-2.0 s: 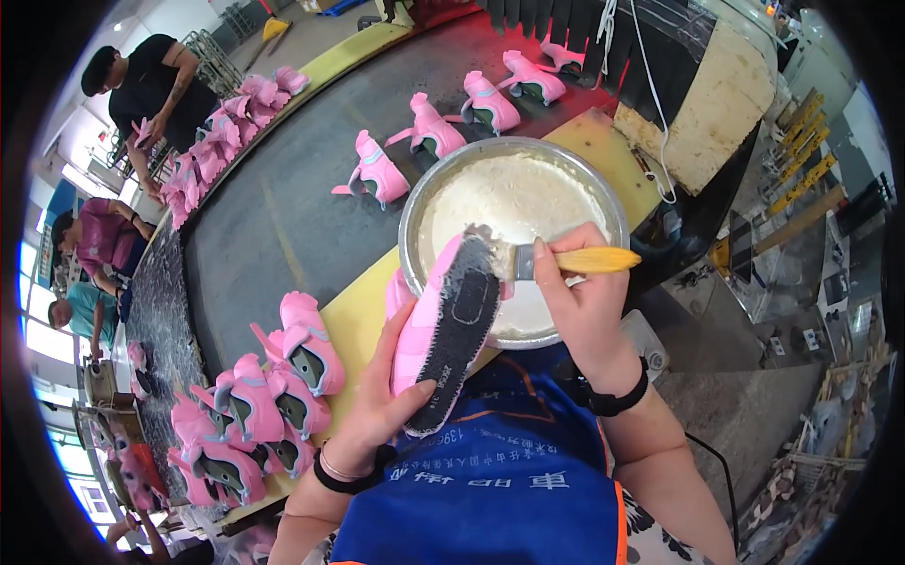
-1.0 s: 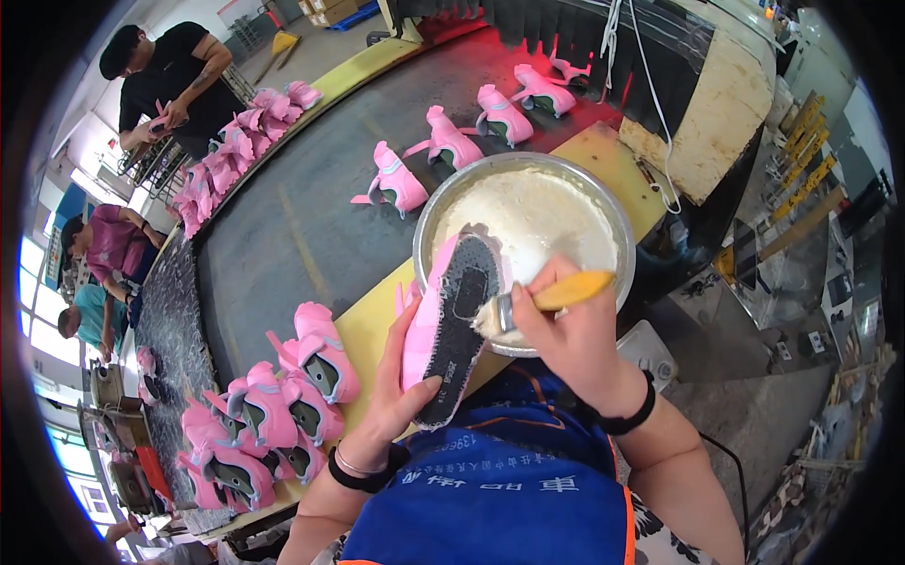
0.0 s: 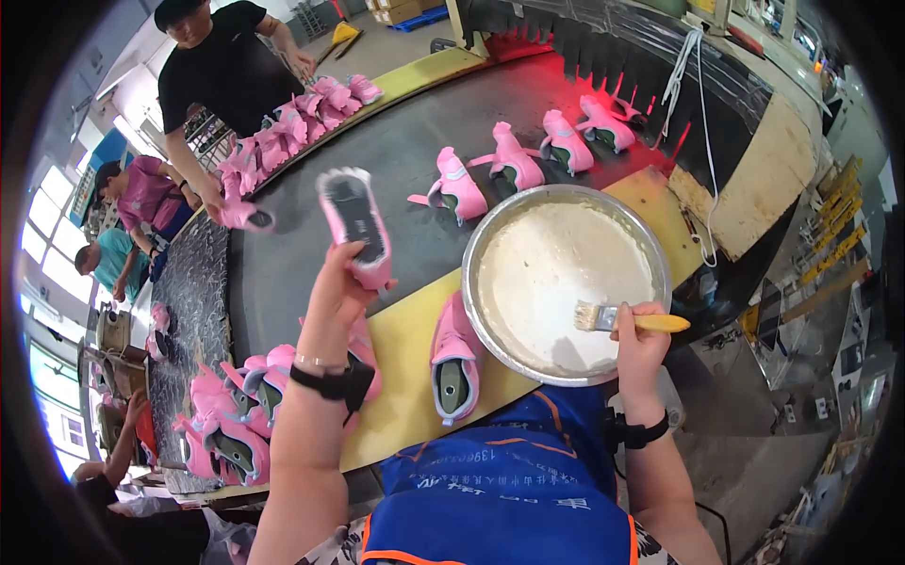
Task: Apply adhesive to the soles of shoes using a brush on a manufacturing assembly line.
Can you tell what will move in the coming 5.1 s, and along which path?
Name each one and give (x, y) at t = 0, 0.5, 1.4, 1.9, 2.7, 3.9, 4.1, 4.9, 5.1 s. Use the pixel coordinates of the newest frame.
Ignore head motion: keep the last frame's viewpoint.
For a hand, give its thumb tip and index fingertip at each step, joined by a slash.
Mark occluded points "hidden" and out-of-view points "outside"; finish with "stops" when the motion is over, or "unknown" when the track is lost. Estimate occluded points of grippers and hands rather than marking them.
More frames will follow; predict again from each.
yellow-handled glue brush: (629, 321) (628, 322) (634, 318) (585, 310) (590, 331) (588, 315) (603, 319) (592, 339) (569, 340)
pink strap shoe: (356, 229) (389, 215) (432, 204) stops
pink strap shoe: (455, 359) (455, 359) (442, 368) (429, 351) (494, 372) (488, 375) (490, 374) (479, 352) (477, 353)
left hand: (357, 246)/(364, 235) (406, 246)/(379, 221) (429, 400)/(404, 357) (427, 379)/(404, 339) (465, 385)/(487, 344) (449, 405)/(476, 351) (454, 411)/(475, 350) (458, 398)/(453, 330) (459, 402)/(450, 332)
right hand: (622, 305)/(628, 316) (621, 310)/(626, 320) (630, 307)/(635, 316) (578, 304)/(589, 302) (573, 337)/(578, 318) (570, 310)/(579, 310) (581, 306)/(593, 313) (566, 322)/(577, 334) (547, 325)/(560, 335)

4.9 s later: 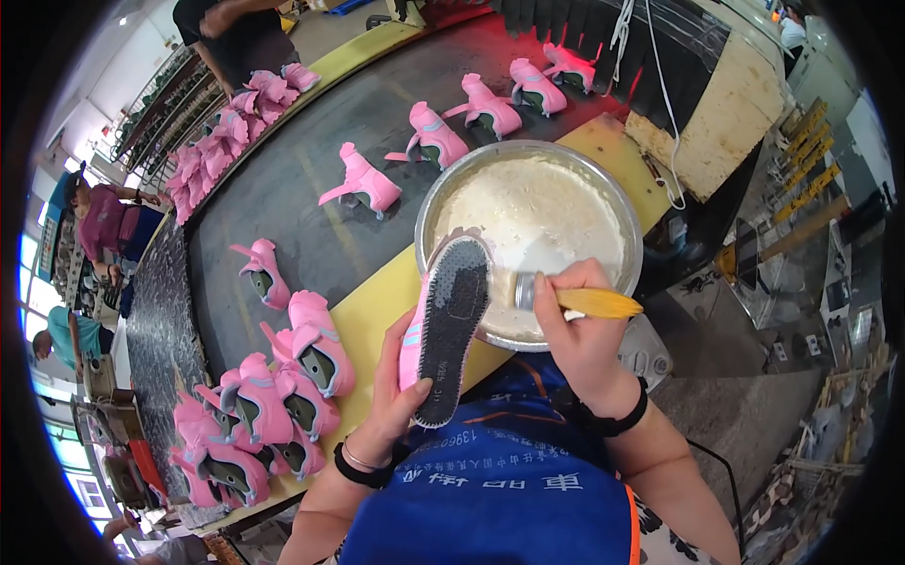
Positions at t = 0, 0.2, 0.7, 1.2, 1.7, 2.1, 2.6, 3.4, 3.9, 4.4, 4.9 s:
yellow-handled glue brush: (566, 298) (541, 303) (535, 265) (503, 283) (516, 308) (523, 268) (548, 281) (588, 273) (590, 286) (591, 340) (572, 344)
pink strap shoe: (447, 328) (445, 330) (447, 339) (439, 364) (438, 367) (440, 363) (430, 357) (333, 220) (329, 204) (326, 212) (326, 212)
left hand: (432, 381)/(417, 309) (434, 385)/(414, 311) (429, 399)/(414, 314) (396, 388)/(431, 334) (399, 383)/(430, 337) (398, 391)/(430, 342) (388, 390)/(421, 330) (340, 218)/(324, 213) (353, 210)/(316, 197) (571, 297)/(569, 257) (526, 267)/(541, 262)
right hand: (535, 284)/(549, 295) (515, 290)/(530, 298) (511, 260)/(529, 268) (481, 294)/(486, 280) (495, 322)/(493, 301) (515, 288)/(512, 272) (527, 274)/(542, 280) (575, 266)/(598, 262) (582, 278)/(602, 220) (574, 354)/(529, 271) (557, 363)/(509, 271)

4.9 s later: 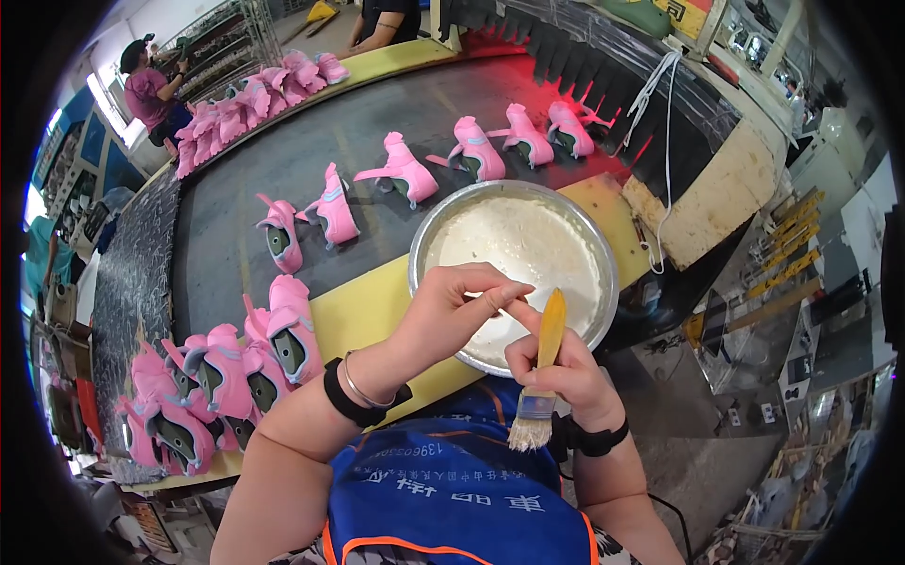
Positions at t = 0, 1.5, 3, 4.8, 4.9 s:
yellow-handled glue brush: (543, 370) (567, 316) (561, 287) (558, 308) (559, 308)
pink strap shoe: (281, 236) (303, 231) (422, 365) (448, 367) (448, 364)
left hand: (513, 294)/(527, 293) (296, 228)/(302, 222) (384, 390)/(409, 343) (416, 401)/(434, 336) (416, 401)/(433, 334)
right hand: (528, 383)/(496, 296) (565, 308)/(561, 303) (546, 292)/(556, 281) (541, 302)/(551, 304) (541, 300)/(551, 302)

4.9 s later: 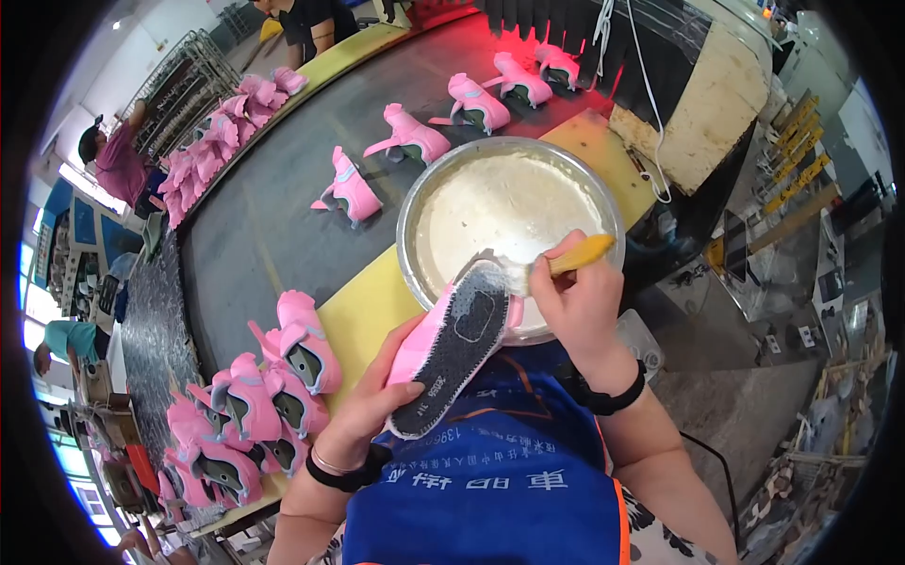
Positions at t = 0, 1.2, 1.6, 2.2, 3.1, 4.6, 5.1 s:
yellow-handled glue brush: (554, 264) (529, 307) (558, 222) (575, 267) (588, 257) (601, 256) (573, 247)
pink strap shoe: (450, 347) (436, 312) (438, 323) (329, 253) (338, 199) stops
pink strap shoe: (249, 398) (249, 398) (249, 398) (249, 398) (249, 398) (397, 359) (400, 344)
left hand: (424, 392)/(432, 318) (416, 362)/(402, 287) (411, 374)/(407, 296) (306, 251)/(341, 250) (378, 268)/(345, 229) (397, 389)/(376, 357) (420, 384)/(379, 337)
right hand: (533, 260)/(544, 260) (504, 297)/(518, 304) (527, 217)/(539, 221) (554, 259)/(563, 263) (577, 251)/(580, 253) (593, 247)/(595, 250) (561, 244)/(567, 240)

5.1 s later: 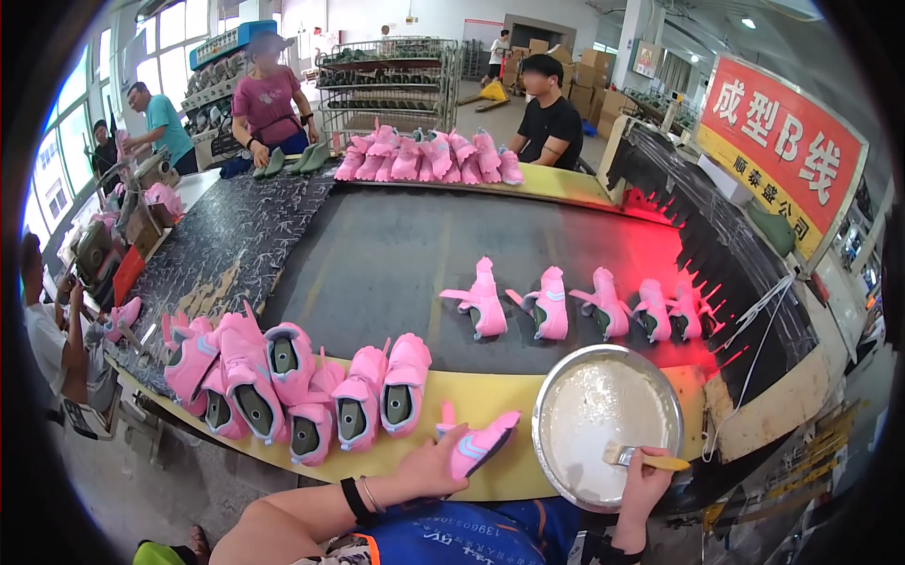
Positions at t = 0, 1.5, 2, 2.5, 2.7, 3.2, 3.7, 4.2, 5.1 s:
yellow-handled glue brush: (645, 459) (635, 480) (649, 465) (656, 468) (659, 472) (652, 466) (638, 470) (617, 479) (612, 476)
pink strap shoe: (477, 445) (565, 478) (576, 487) (573, 486) (571, 491) (570, 477) (562, 455) (552, 453) (548, 449)
left hand: (466, 482)/(461, 428) (565, 465)/(565, 466) (562, 471)/(566, 468) (555, 477)/(562, 469) (551, 485)/(558, 466) (540, 488)/(556, 453) (530, 484)/(537, 430) (524, 481)/(527, 427) (518, 474)/(517, 425)
right hand: (638, 453)/(644, 452) (625, 480)/(632, 468) (636, 468)/(644, 461) (644, 463)/(650, 461) (646, 464)/(651, 463) (643, 453)/(651, 458) (629, 455)/(632, 464) (606, 462)/(611, 473) (606, 463)/(610, 472)

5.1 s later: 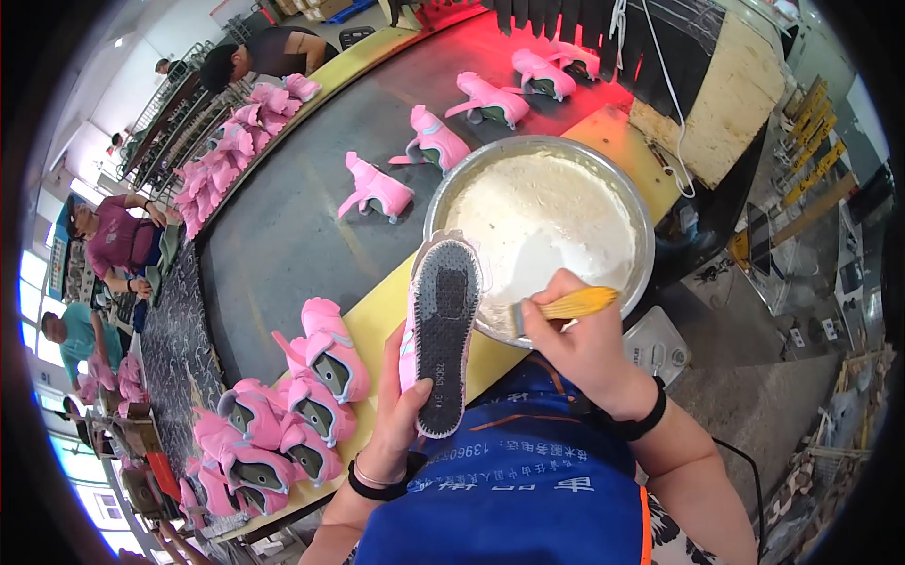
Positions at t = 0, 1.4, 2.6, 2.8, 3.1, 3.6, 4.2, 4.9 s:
yellow-handled glue brush: (549, 311) (589, 280) (603, 273) (601, 276) (608, 267) (608, 263) (614, 259) (601, 244)
pink strap shoe: (443, 333) (338, 251) (318, 239) stops
pink strap shoe: (332, 350) (332, 350) (319, 345) (329, 335) (349, 336) (384, 351) (404, 354) (406, 361)
left hand: (432, 382)/(418, 318) (343, 247)/(343, 247) (359, 354)/(306, 341) (377, 351)/(320, 336) (395, 359)/(346, 337) (416, 380)/(368, 355) (443, 379)/(383, 344) (421, 379)/(378, 347)
right hand: (527, 300)/(544, 306) (570, 272)/(582, 276) (590, 270)/(598, 271) (589, 271)/(596, 272) (597, 262)/(603, 263) (601, 257)/(605, 258) (609, 252)/(610, 251) (587, 241)/(592, 235)

